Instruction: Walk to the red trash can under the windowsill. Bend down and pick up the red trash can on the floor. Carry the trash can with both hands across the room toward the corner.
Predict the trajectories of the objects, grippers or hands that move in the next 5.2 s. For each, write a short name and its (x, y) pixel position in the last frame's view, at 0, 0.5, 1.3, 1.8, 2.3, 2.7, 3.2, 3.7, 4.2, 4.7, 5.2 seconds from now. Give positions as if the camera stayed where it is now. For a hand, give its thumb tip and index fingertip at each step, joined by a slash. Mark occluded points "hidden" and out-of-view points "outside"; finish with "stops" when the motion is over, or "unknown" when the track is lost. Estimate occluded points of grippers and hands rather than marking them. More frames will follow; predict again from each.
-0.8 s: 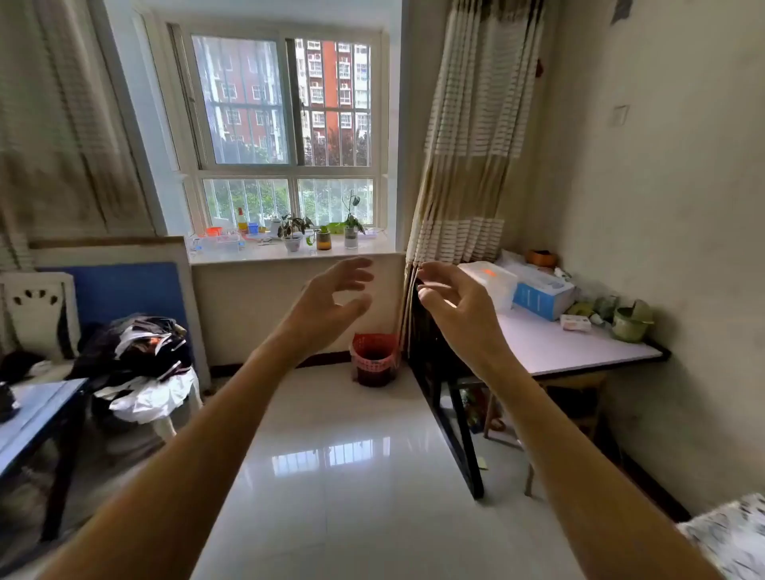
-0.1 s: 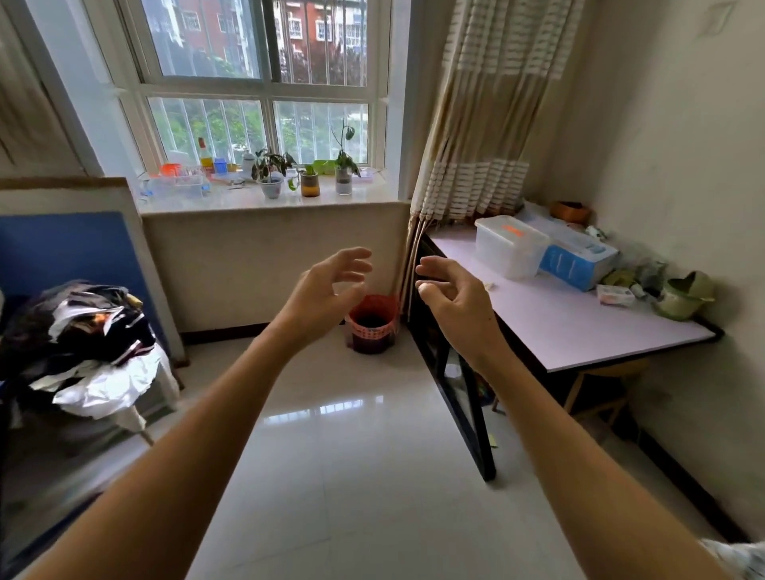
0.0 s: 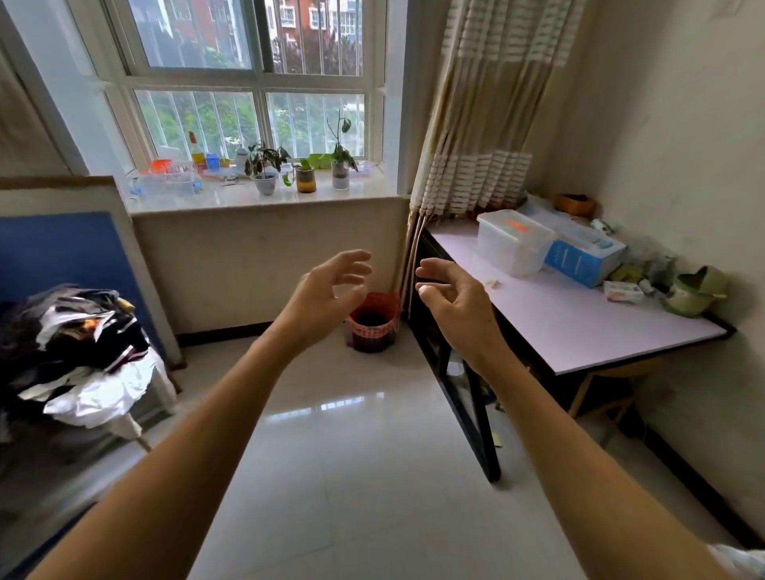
red perforated plastic trash can: (372, 321) (372, 321) (372, 321) (372, 321) (371, 320) (372, 334) (359, 313) (316, 282) (245, 287) (185, 340) (204, 395)
left hand: (365, 288)/(368, 254) (375, 226)/(379, 207) (362, 193)/(365, 187) (365, 221)/(366, 219) (358, 285)/(351, 285) (356, 301)/(349, 295) (338, 276)/(334, 272) (295, 245)/(287, 234) (228, 254)/(209, 245) (196, 298)/(160, 297) (251, 316)/(225, 319)
right hand: (422, 285)/(418, 260) (411, 226)/(409, 217) (386, 196)/(384, 191) (387, 224)/(386, 223) (390, 283)/(397, 286) (394, 305)/(394, 304) (382, 277)/(379, 277) (341, 238)/(332, 238) (263, 224)/(250, 227) (182, 250)/(169, 255) (148, 295)/(147, 302)

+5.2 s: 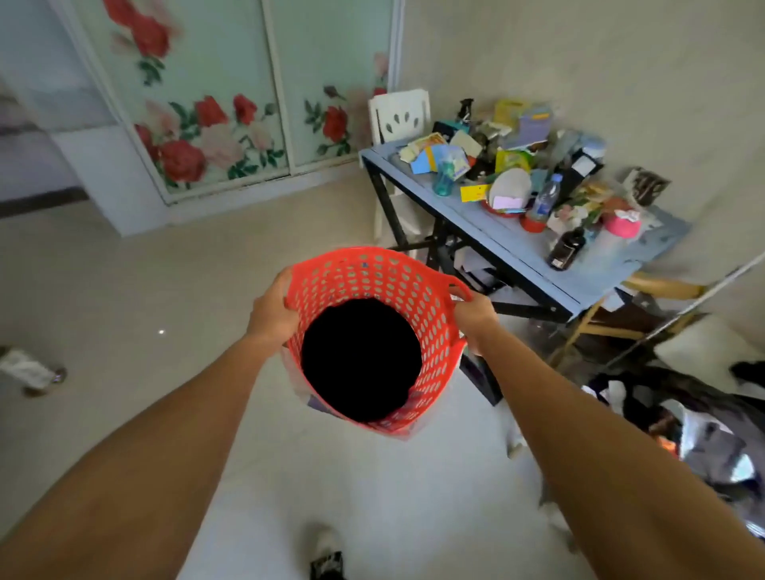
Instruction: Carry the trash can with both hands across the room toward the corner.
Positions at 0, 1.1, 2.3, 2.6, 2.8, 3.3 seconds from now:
red perforated plastic trash can: (369, 342) (283, 203) (306, 115) (318, 103) (329, 103) (361, 100)
left hand: (291, 309)/(298, 266) (220, 151)/(219, 133) (269, 70)/(275, 60) (290, 58)/(295, 49) (305, 56)/(311, 49) (342, 59)/(350, 52)
right hand: (453, 306)/(439, 297) (323, 143)/(316, 144) (329, 72)/(329, 75) (337, 62)/(337, 65) (348, 65)/(349, 69) (379, 67)/(381, 71)

